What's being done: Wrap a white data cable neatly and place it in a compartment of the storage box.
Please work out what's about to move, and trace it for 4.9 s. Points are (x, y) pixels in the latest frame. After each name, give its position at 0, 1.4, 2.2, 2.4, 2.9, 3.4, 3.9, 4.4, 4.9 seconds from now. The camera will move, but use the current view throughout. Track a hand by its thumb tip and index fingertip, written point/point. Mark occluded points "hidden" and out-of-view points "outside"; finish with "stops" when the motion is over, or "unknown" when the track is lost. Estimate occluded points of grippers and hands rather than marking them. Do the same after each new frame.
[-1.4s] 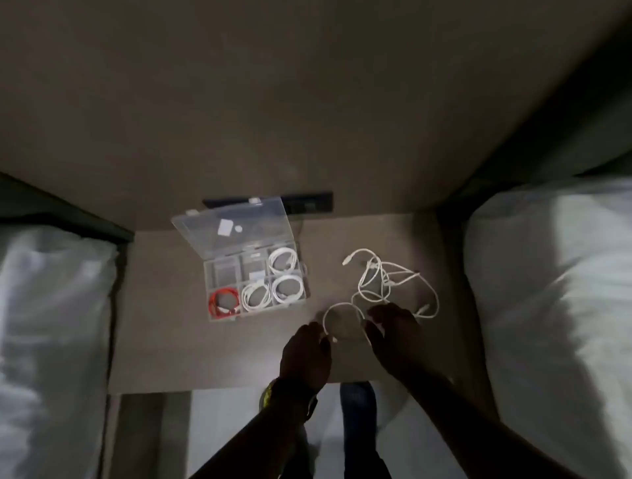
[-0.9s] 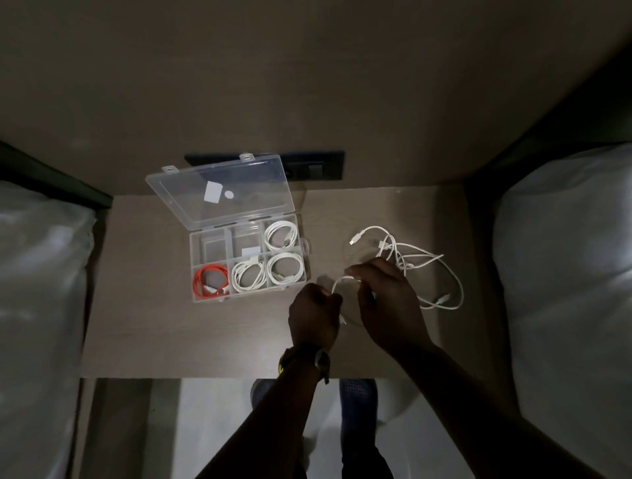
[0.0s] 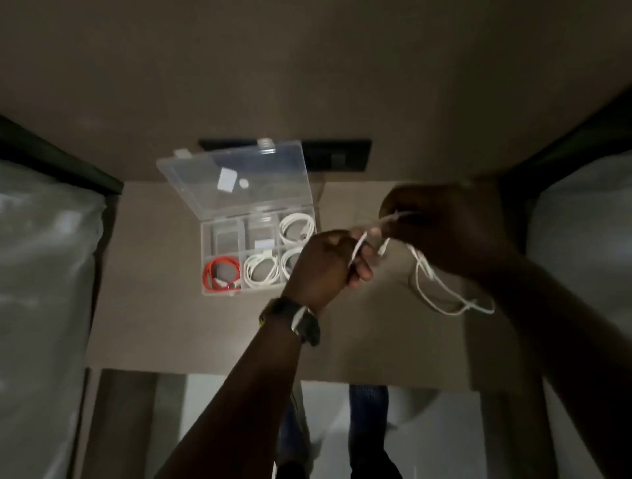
white data cable: (380, 225) (322, 217) (315, 219) (369, 289) (325, 257) (303, 251) (304, 268) (267, 279) (258, 230)
left hand: (355, 233)/(373, 254) (318, 208)/(333, 214) (323, 225)/(326, 226) (368, 265)/(369, 310) (294, 226)/(306, 235) (316, 249)/(333, 251) (300, 286)/(319, 287) (251, 271)/(266, 269) (248, 220)/(256, 220)
right hand: (371, 224)/(382, 228) (367, 264)/(354, 261) (347, 304)/(327, 283) (380, 277)/(372, 267) (368, 278)/(363, 285) (318, 305)/(315, 284) (307, 295)/(315, 289) (262, 276)/(264, 266) (251, 220)/(252, 226)

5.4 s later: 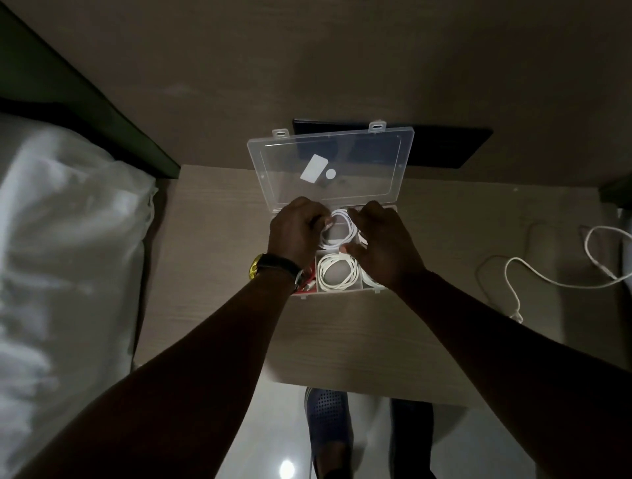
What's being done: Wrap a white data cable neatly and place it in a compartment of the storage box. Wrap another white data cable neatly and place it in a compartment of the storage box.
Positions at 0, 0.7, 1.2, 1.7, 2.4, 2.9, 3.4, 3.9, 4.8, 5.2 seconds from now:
off-white data cable: (515, 281) (515, 281) (515, 281) (539, 308) (550, 286) (624, 238) (604, 261) (589, 235) (542, 258) (522, 296)
left hand: (324, 221)/(327, 219) (325, 240)/(330, 223) (324, 243)/(335, 223) (451, 267)/(465, 248) (540, 305)/(515, 315) (532, 290)/(546, 290) (479, 203)/(494, 193) (504, 277)/(516, 303) (491, 256)/(477, 266) (518, 277)/(527, 301)
right hand: (343, 248)/(350, 216) (348, 239)/(355, 237) (371, 250)/(364, 238) (513, 329)/(515, 322) (562, 288)/(562, 288) (598, 246)/(598, 250) (543, 285)/(532, 291) (540, 233)/(536, 245) (493, 282)/(495, 274) (496, 261)/(508, 296)

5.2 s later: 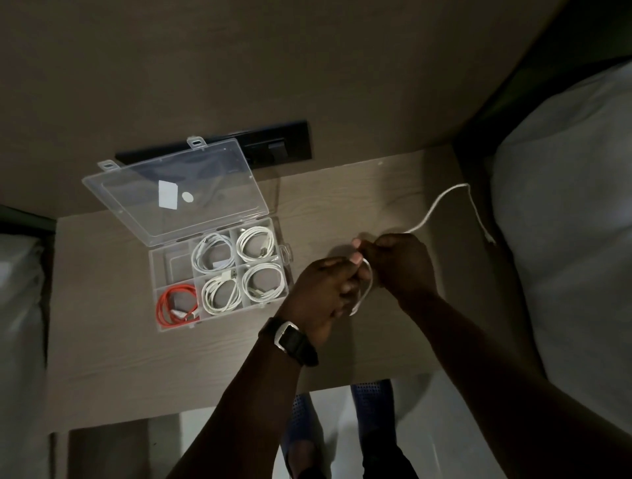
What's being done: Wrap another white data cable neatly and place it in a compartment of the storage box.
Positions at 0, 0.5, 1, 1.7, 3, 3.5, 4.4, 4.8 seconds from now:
off-white data cable: (369, 269) (314, 259) (338, 270) (306, 253) (248, 295) (161, 259) (167, 267) (169, 272)
left hand: (359, 253)/(368, 274) (288, 231)/(300, 228) (338, 246)/(351, 280) (317, 247)/(323, 262) (219, 268)/(228, 275) (141, 260)/(157, 261) (144, 270)/(147, 253) (143, 272)/(148, 262)
right hand: (357, 239)/(375, 268) (334, 278)/(331, 286) (361, 226)/(356, 229) (343, 300)/(327, 297) (259, 276)/(259, 273) (174, 248)/(175, 243) (178, 263)/(170, 239) (178, 258)/(177, 251)

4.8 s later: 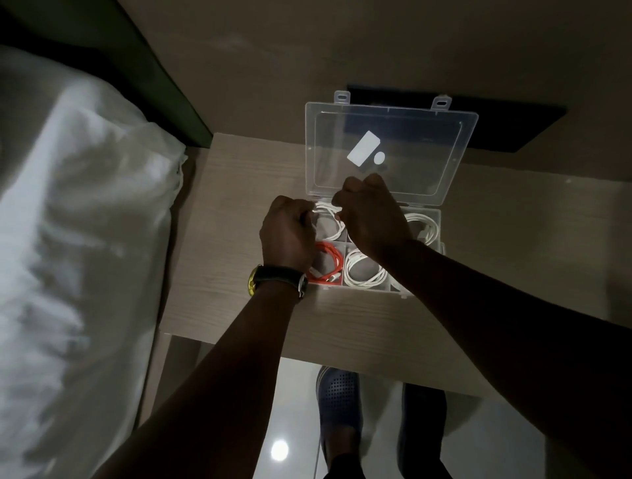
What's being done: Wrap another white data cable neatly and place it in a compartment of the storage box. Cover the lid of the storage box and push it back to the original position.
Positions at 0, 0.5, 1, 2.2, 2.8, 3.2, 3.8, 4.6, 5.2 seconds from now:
clear plastic storage box with hinged lid: (369, 245) (369, 245) (369, 245) (367, 252) (368, 251) (368, 251) (369, 250) (375, 240) (409, 195)
left hand: (307, 213)/(311, 206) (319, 228)/(317, 214) (325, 229)/(316, 212) (335, 303)/(331, 254) (335, 298)/(329, 258) (332, 296)/(329, 260) (329, 295)/(329, 263) (334, 297)/(336, 253) (342, 225)/(342, 195)
right hand: (339, 211)/(335, 204) (345, 211)/(350, 231) (341, 213)/(345, 220) (402, 310)/(409, 266) (401, 304)/(407, 263) (401, 297)/(406, 264) (402, 298)/(407, 265) (409, 290)/(413, 257) (462, 231)/(484, 198)

